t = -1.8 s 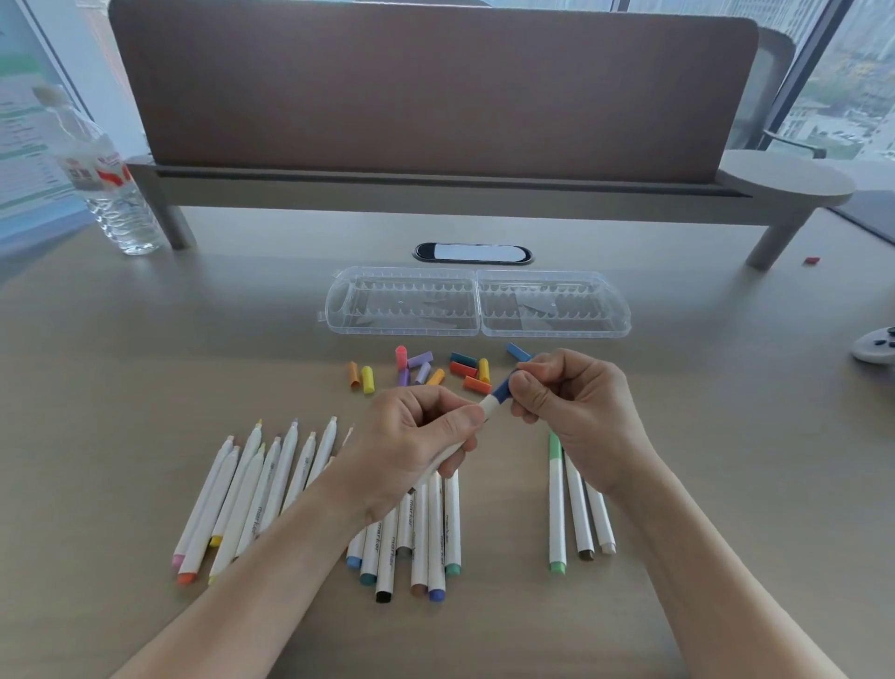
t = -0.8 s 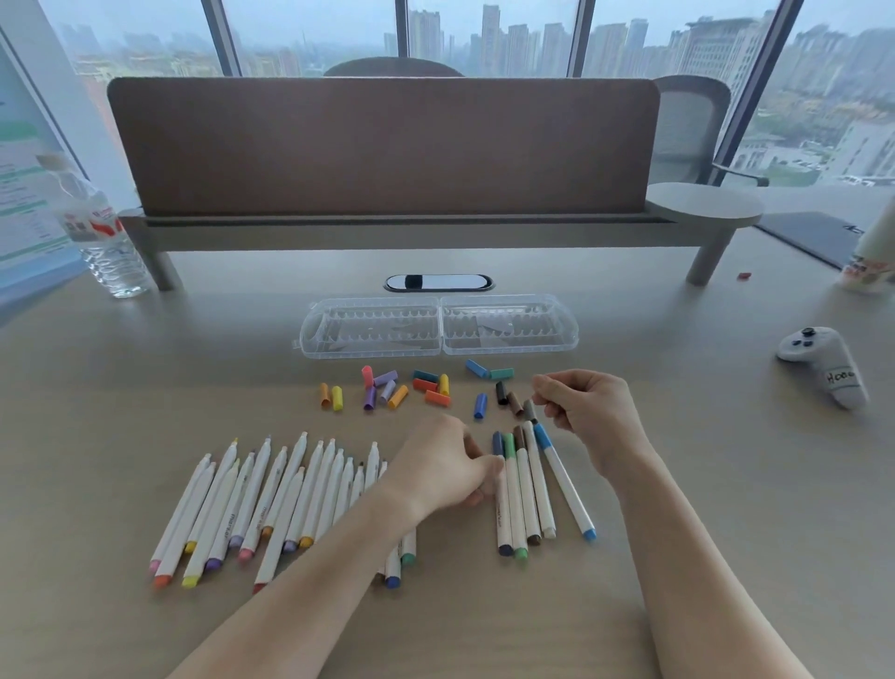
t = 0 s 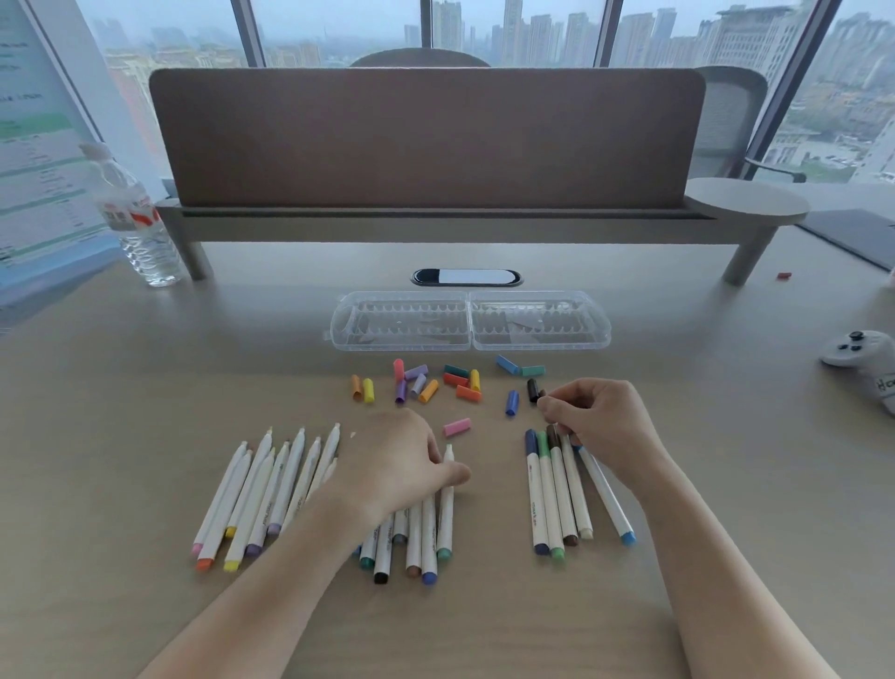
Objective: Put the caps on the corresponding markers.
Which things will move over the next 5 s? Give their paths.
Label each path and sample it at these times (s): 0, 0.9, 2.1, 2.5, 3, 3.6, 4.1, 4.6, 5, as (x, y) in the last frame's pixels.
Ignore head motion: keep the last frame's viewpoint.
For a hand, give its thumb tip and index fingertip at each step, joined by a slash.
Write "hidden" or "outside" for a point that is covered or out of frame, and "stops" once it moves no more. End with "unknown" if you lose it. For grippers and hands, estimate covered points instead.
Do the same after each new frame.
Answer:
white marker with mint green end: (446, 504) (452, 421) (452, 410) (455, 413) (465, 417) (508, 487) (524, 492) stops
mint green cap: (533, 371) (533, 371) (522, 386) (513, 397) (517, 395) (510, 439) (522, 441) stops
left hand: (471, 466)/(433, 482) (448, 405)/(457, 417) (457, 408)/(473, 413) (465, 411)/(475, 407) (483, 411)/(489, 415) (527, 476)/(509, 449) (446, 420)/(428, 434) (461, 483)/(424, 479) (455, 473)/(421, 486)
right hand: (541, 400)/(545, 407) (551, 373)/(547, 367) (534, 391)/(526, 377) (525, 399)/(518, 385) (527, 394)/(521, 381) (548, 382)/(546, 380) (553, 391)/(550, 389) (536, 400)/(534, 399) (534, 403)/(532, 402)

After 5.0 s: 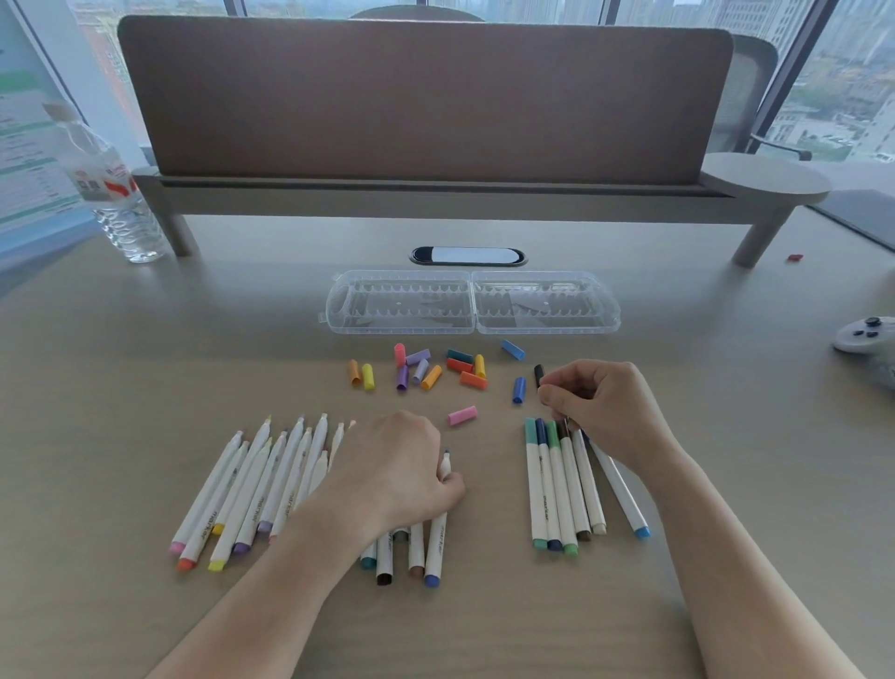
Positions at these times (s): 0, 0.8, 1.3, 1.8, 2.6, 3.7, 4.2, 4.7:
white marker with blue end: (438, 519) (461, 433) (454, 404) (437, 391) (463, 429) (458, 438) (475, 442) (525, 486)
blue cap: (519, 391) (519, 391) (519, 391) (519, 387) (524, 365) (499, 383) (504, 383) (523, 429)
left hand: (462, 466)/(426, 479) (451, 414)/(455, 419) (445, 396)/(448, 400) (430, 381)/(439, 369) (466, 413)/(484, 407) (473, 424)/(478, 419) (487, 427)/(489, 428) (546, 461)/(519, 475)
right hand: (544, 392)/(543, 391) (571, 375)/(561, 375) (603, 360)/(586, 365) (511, 392)/(501, 384) (534, 354)/(526, 355) (511, 377)/(501, 369) (511, 377)/(504, 371) (550, 356)/(545, 358)

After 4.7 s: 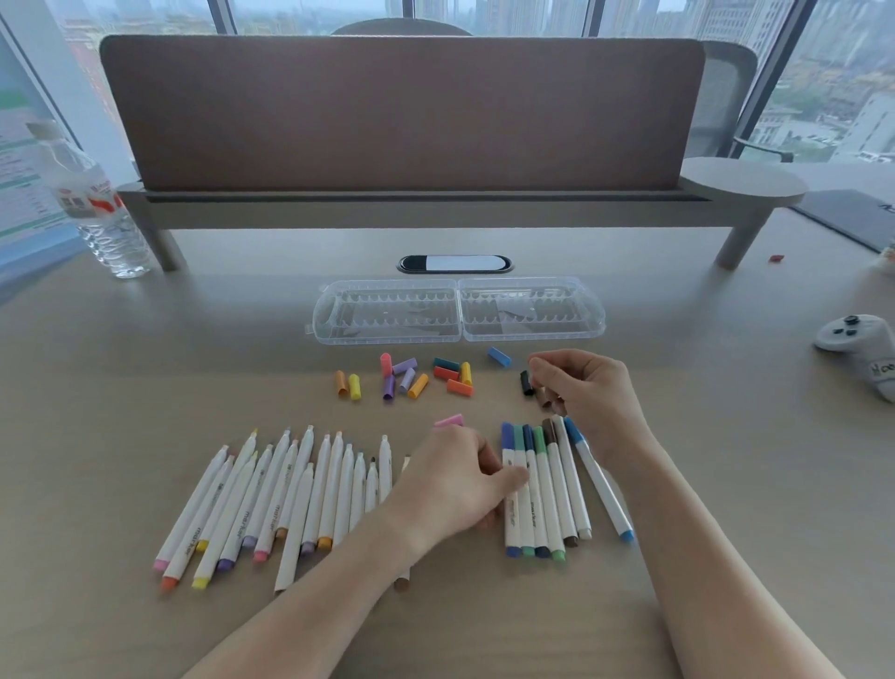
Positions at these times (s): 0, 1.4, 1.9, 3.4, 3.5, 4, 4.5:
white marker with light brown end: (403, 575) (395, 441) (305, 403) (457, 414) (451, 416) (449, 415) (443, 413)
left hand: (531, 467)/(505, 482) (393, 401)/(389, 433) (305, 388)/(317, 383) (454, 394)/(468, 397) (445, 397)/(460, 401) (443, 398)/(458, 398) (436, 396)/(448, 395)
right hand: (534, 362)/(529, 364) (493, 395)/(491, 395) (439, 391)/(437, 392) (567, 374)/(560, 376) (568, 377)/(560, 377) (535, 386)/(542, 381) (535, 380)/(530, 380)

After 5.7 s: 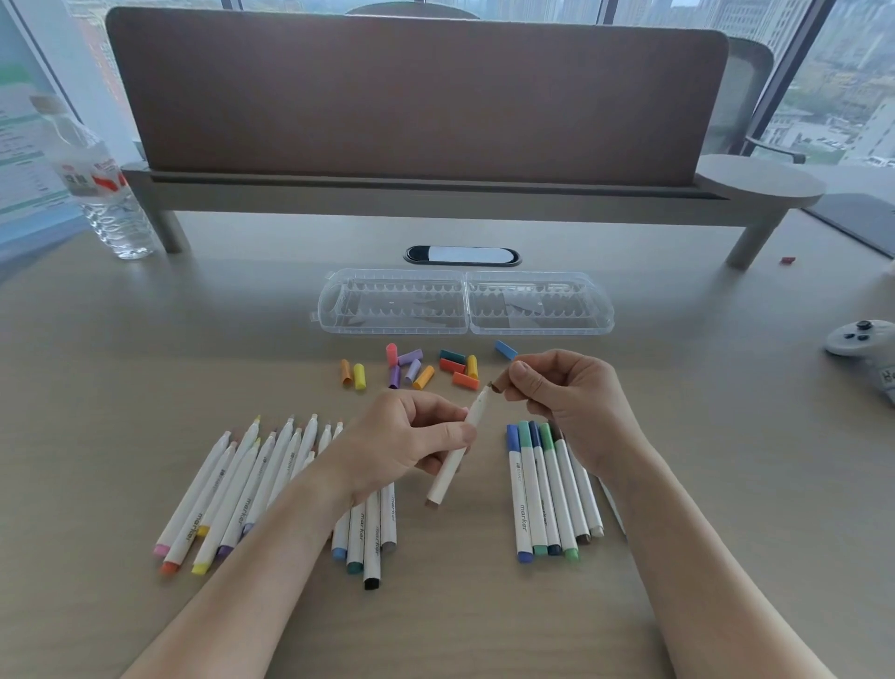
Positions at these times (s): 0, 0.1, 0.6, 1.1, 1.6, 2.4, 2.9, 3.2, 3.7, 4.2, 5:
white marker with light brown end: (459, 445) (455, 443) (449, 444) (464, 453) (494, 502) (504, 502) stops
light brown cap: (502, 381) (504, 377) (491, 393) (489, 398) (499, 441) stops
white marker with gray end: (389, 508) (389, 508) (389, 508) (389, 508) (394, 502) (402, 494) (395, 463) (398, 436) (451, 427) (534, 390) (479, 420)
gray cap: (586, 362) (586, 362) (586, 362) (586, 362) (586, 362) (586, 362) (586, 362) (586, 362) (586, 362) (586, 362) (545, 379)
left hand: (469, 429)/(474, 425) (467, 428)/(472, 424) (464, 423)/(474, 419) (474, 435)/(484, 429) (519, 480)/(489, 470) (423, 466)/(379, 483) (408, 442)/(368, 463) (403, 420)/(392, 451) (452, 412)/(471, 421) (533, 371)/(550, 386) (486, 410)/(484, 420)
right hand: (515, 367)/(509, 373) (518, 363)/(512, 368) (501, 384)/(497, 380) (496, 388)/(495, 393) (516, 381)/(516, 383) (488, 412)/(489, 412) (485, 418)/(486, 422) (492, 406)/(492, 406) (526, 397)/(525, 396) (606, 365)/(606, 357) (552, 367)/(536, 371)

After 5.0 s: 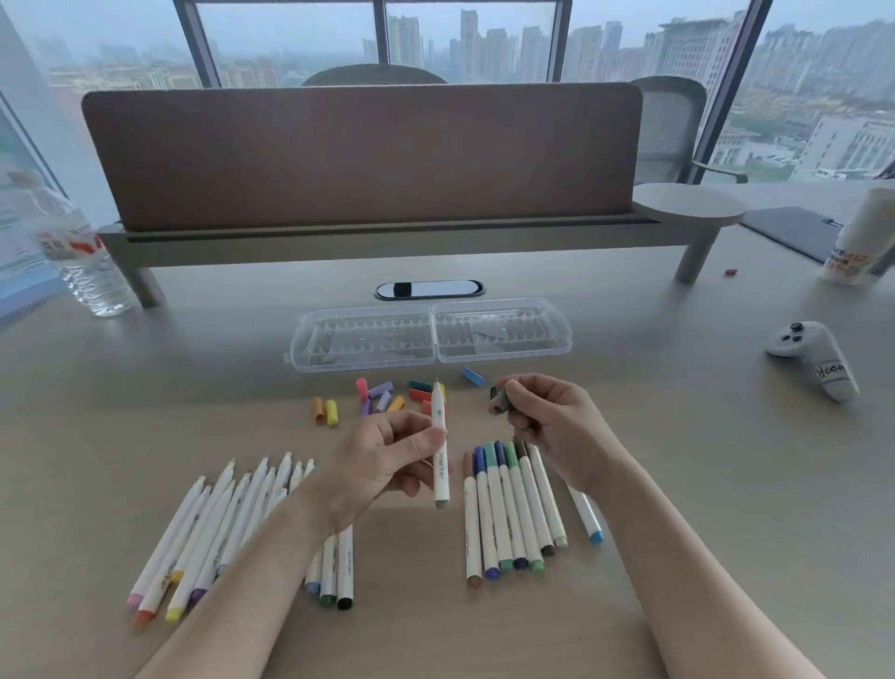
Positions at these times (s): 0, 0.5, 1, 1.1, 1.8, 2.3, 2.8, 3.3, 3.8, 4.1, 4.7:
white marker with gray end: (439, 444) (430, 467) (425, 461) (421, 461) (424, 512) (443, 516) stops
gray cap: (502, 400) (478, 404) (467, 416) (464, 419) (446, 462) (422, 464) stops
white marker with black end: (345, 556) (345, 556) (345, 556) (345, 556) (345, 556) (345, 556) (334, 557) (351, 486) (385, 447) (383, 453) (391, 454)
black cap: (494, 393) (494, 393) (494, 393) (494, 393) (494, 393) (494, 393) (494, 393) (494, 390) (495, 387) (454, 385) (437, 401)
left hand: (443, 433)/(446, 444) (439, 454)/(456, 458) (437, 446)/(452, 454) (433, 445)/(448, 452) (457, 492)/(420, 509) (388, 459)/(372, 480) (366, 510)/(320, 527) (380, 450)/(360, 478) (398, 429)/(406, 433) (395, 434)/(406, 435) (413, 435)/(419, 440)
right hand: (508, 388)/(494, 393) (491, 395)/(482, 390) (479, 404)/(471, 409) (477, 408)/(468, 416) (488, 398)/(484, 404) (468, 420)/(464, 422) (445, 431)/(442, 435) (484, 396)/(480, 396) (492, 395)/(505, 393) (463, 379)/(456, 375) (448, 392)/(444, 387)

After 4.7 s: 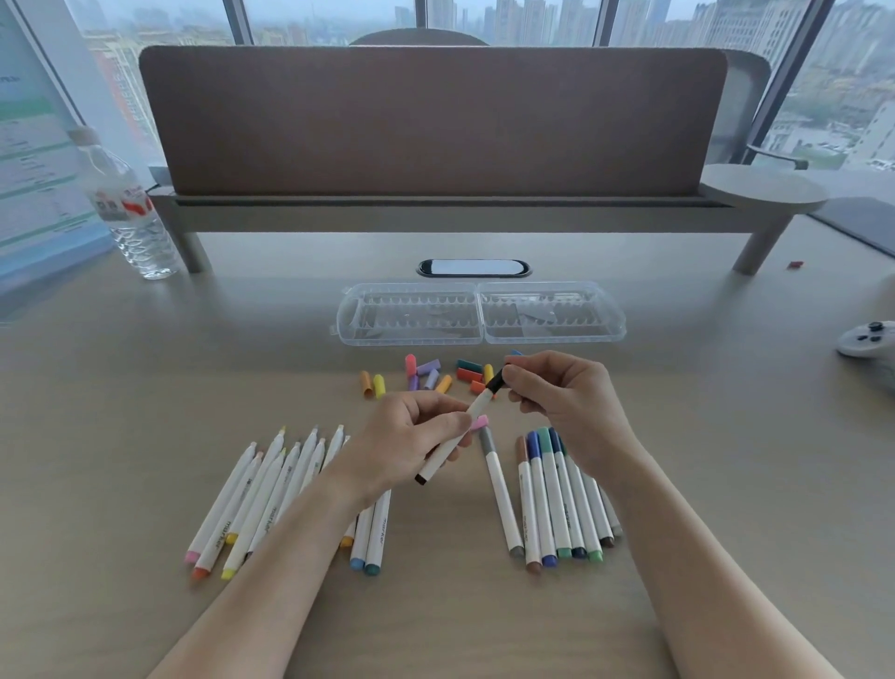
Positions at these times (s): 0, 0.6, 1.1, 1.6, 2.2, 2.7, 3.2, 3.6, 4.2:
white marker with black end: (456, 434) (446, 447) (466, 487) (499, 495) stops
black cap: (496, 382) (489, 398) (480, 437) (501, 440) stops
white marker with dark teal end: (379, 522) (379, 522) (379, 522) (379, 522) (389, 526) (404, 431) (402, 407) (380, 397) (406, 420)
left hand: (475, 416)/(481, 422) (459, 429)/(476, 431) (486, 458)/(465, 472) (456, 442)/(440, 467) (403, 463)/(366, 479) (403, 393)/(405, 421) (413, 394)/(429, 394) (404, 385)/(416, 384) (429, 408)/(436, 398)
right hand: (509, 374)/(505, 369) (499, 391)/(495, 392) (530, 380)/(527, 380) (525, 396)/(521, 395) (500, 414)/(498, 413) (516, 406)/(512, 404) (503, 364)/(501, 361) (476, 362)/(475, 369) (497, 379)/(489, 369)

